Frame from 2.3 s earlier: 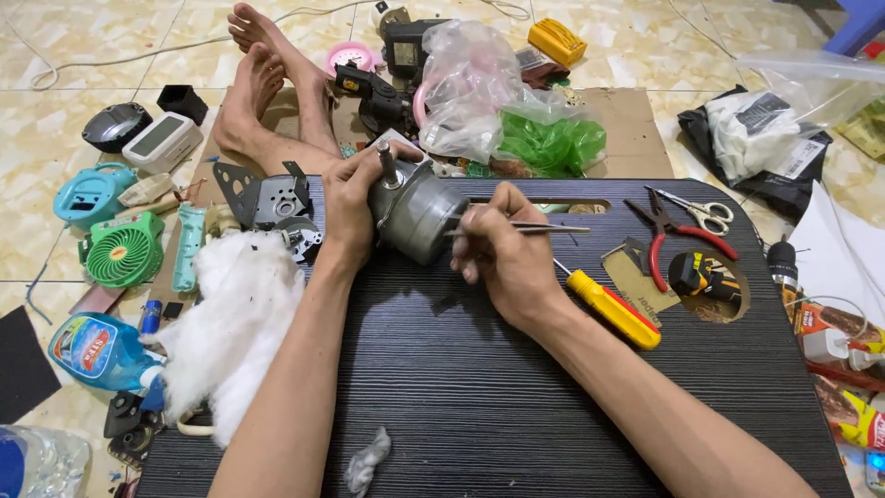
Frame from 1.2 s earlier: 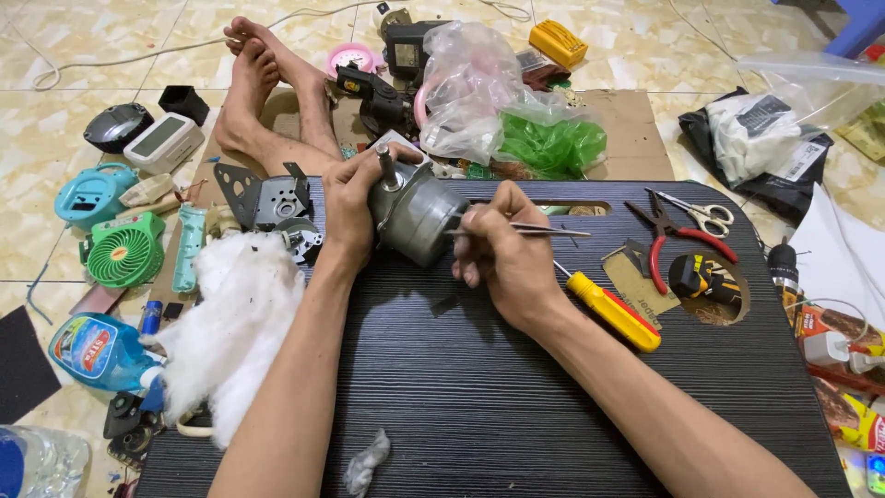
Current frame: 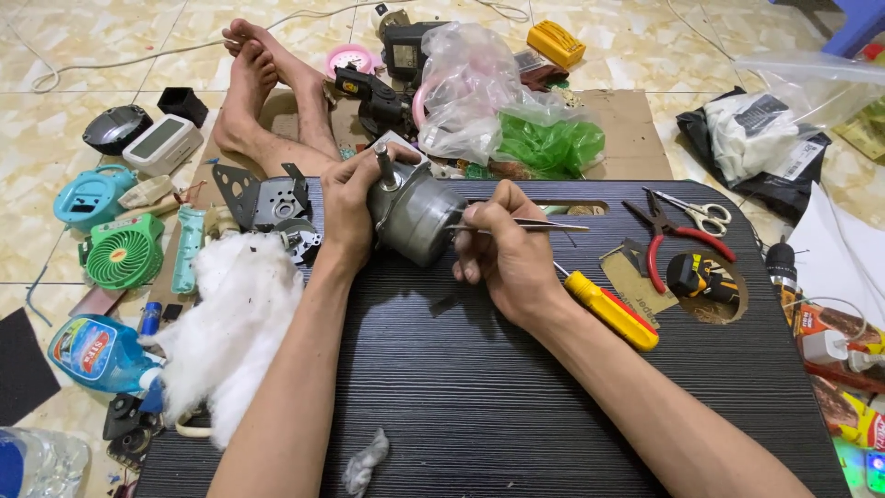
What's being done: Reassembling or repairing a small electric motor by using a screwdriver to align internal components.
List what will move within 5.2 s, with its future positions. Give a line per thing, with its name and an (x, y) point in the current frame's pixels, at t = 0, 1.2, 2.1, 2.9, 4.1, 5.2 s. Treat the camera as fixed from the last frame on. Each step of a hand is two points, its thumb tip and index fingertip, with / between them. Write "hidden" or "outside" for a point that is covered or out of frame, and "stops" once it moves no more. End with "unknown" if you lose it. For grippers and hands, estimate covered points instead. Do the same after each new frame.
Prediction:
left hand: (393, 153)/(422, 158) (393, 156)/(423, 158) (390, 159)/(421, 160) (390, 159)/(423, 158) (379, 159)/(409, 171) (391, 151)/(414, 158)

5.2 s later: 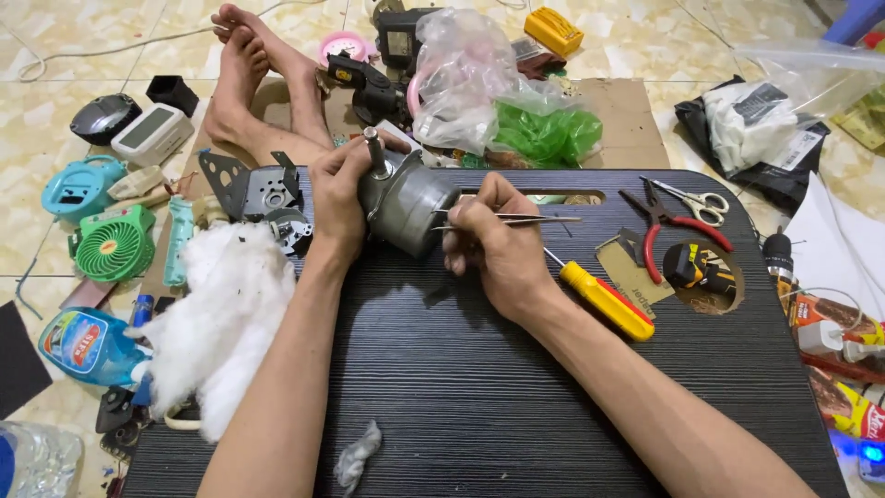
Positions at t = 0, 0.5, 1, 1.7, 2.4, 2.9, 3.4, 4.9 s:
metal tweezers: (510, 219) (516, 215) (519, 215) (515, 215) (514, 217) (516, 214) (536, 206) (500, 249)
right hand: (452, 209)/(480, 218) (462, 198)/(488, 208) (469, 198)/(494, 207) (465, 200)/(491, 207) (458, 200)/(486, 206) (465, 196)/(491, 206) (488, 189)/(505, 196) (452, 297)/(453, 294)

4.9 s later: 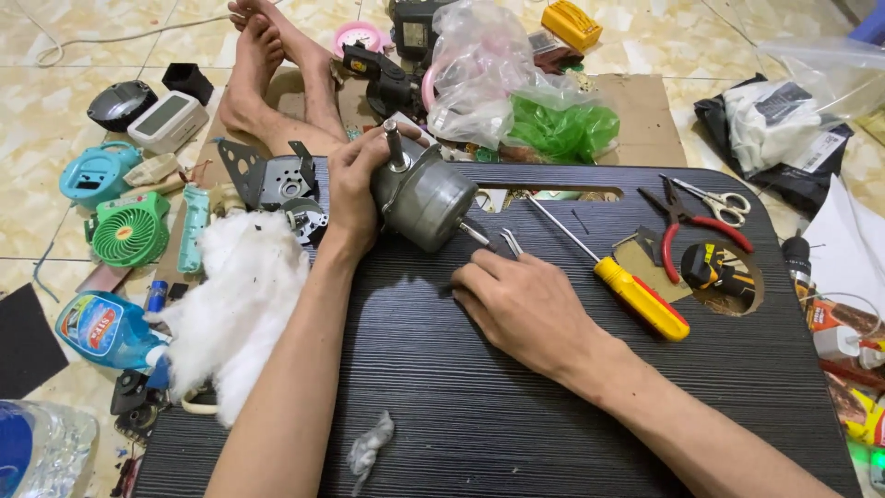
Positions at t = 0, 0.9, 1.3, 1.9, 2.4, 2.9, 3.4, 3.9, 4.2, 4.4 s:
metal tweezers: (513, 245) (541, 268) (559, 282) stops
right hand: (464, 292)/(465, 290) (449, 209)/(450, 199) (470, 192)/(462, 180) (441, 229)/(428, 222) (455, 216)/(445, 209) (472, 193)/(456, 179) (453, 215)/(434, 206) (443, 224)/(434, 213) (468, 200)/(447, 188) (467, 200)/(448, 187)

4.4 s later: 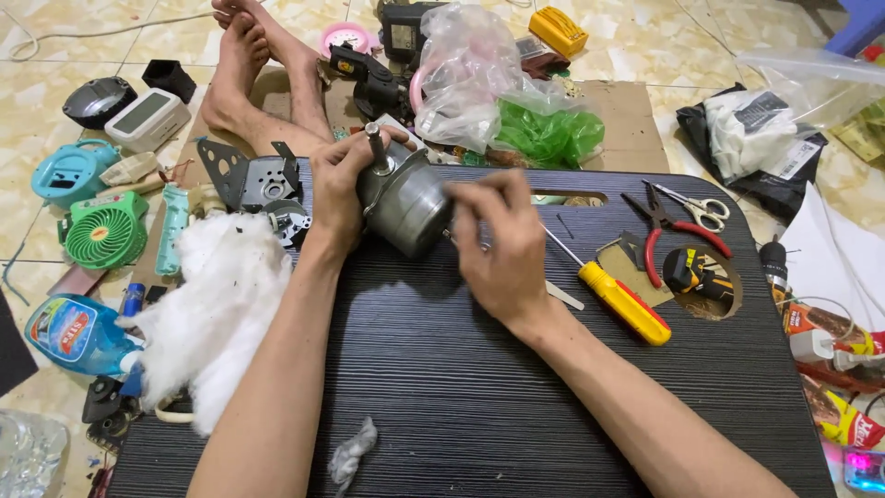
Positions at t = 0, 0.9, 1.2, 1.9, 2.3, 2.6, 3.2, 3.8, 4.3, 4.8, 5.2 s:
left hand: (390, 135)/(413, 135) (401, 152)/(422, 138) (403, 158)/(431, 124) (400, 148)/(416, 123) (399, 149)/(417, 124) (398, 152)/(416, 127) (390, 150)/(415, 124) (396, 150)/(429, 120) (391, 144)/(420, 123) (385, 146)/(416, 121) (379, 145)/(413, 125)
right hand: (462, 201)/(444, 188) (441, 226)/(424, 213) (446, 215)/(439, 200) (463, 209)/(456, 202) (457, 215)/(449, 207) (460, 211)/(451, 202) (446, 222)/(441, 209) (456, 212)/(448, 204) (449, 222)/(444, 216) (456, 214)/(450, 206) (425, 245)/(421, 236)

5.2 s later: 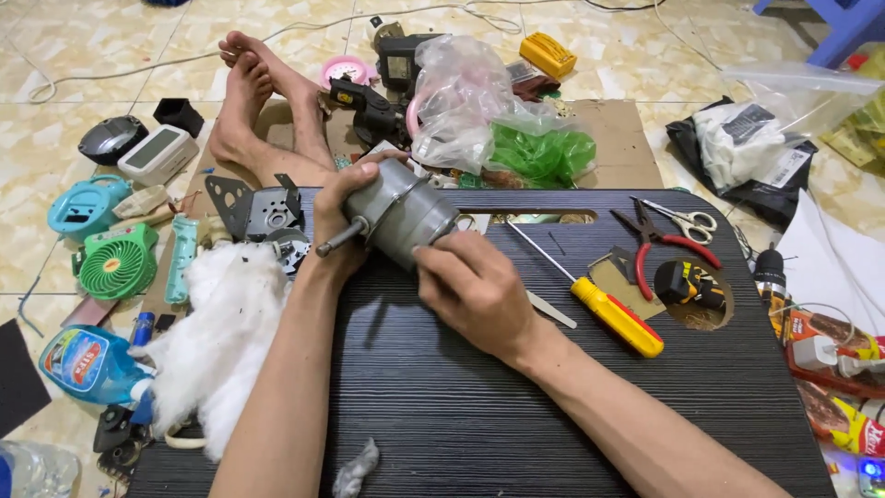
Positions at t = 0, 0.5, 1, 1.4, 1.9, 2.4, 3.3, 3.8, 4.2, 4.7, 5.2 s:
right hand: (419, 262)/(415, 253) (434, 246)/(429, 232) (429, 251)/(428, 234) (432, 251)/(426, 238) (440, 237)/(435, 225) (439, 235)/(431, 224) (445, 234)/(438, 223) (449, 229)/(440, 221) (442, 239)/(433, 232) (439, 238)/(431, 233) (426, 250)/(417, 241)

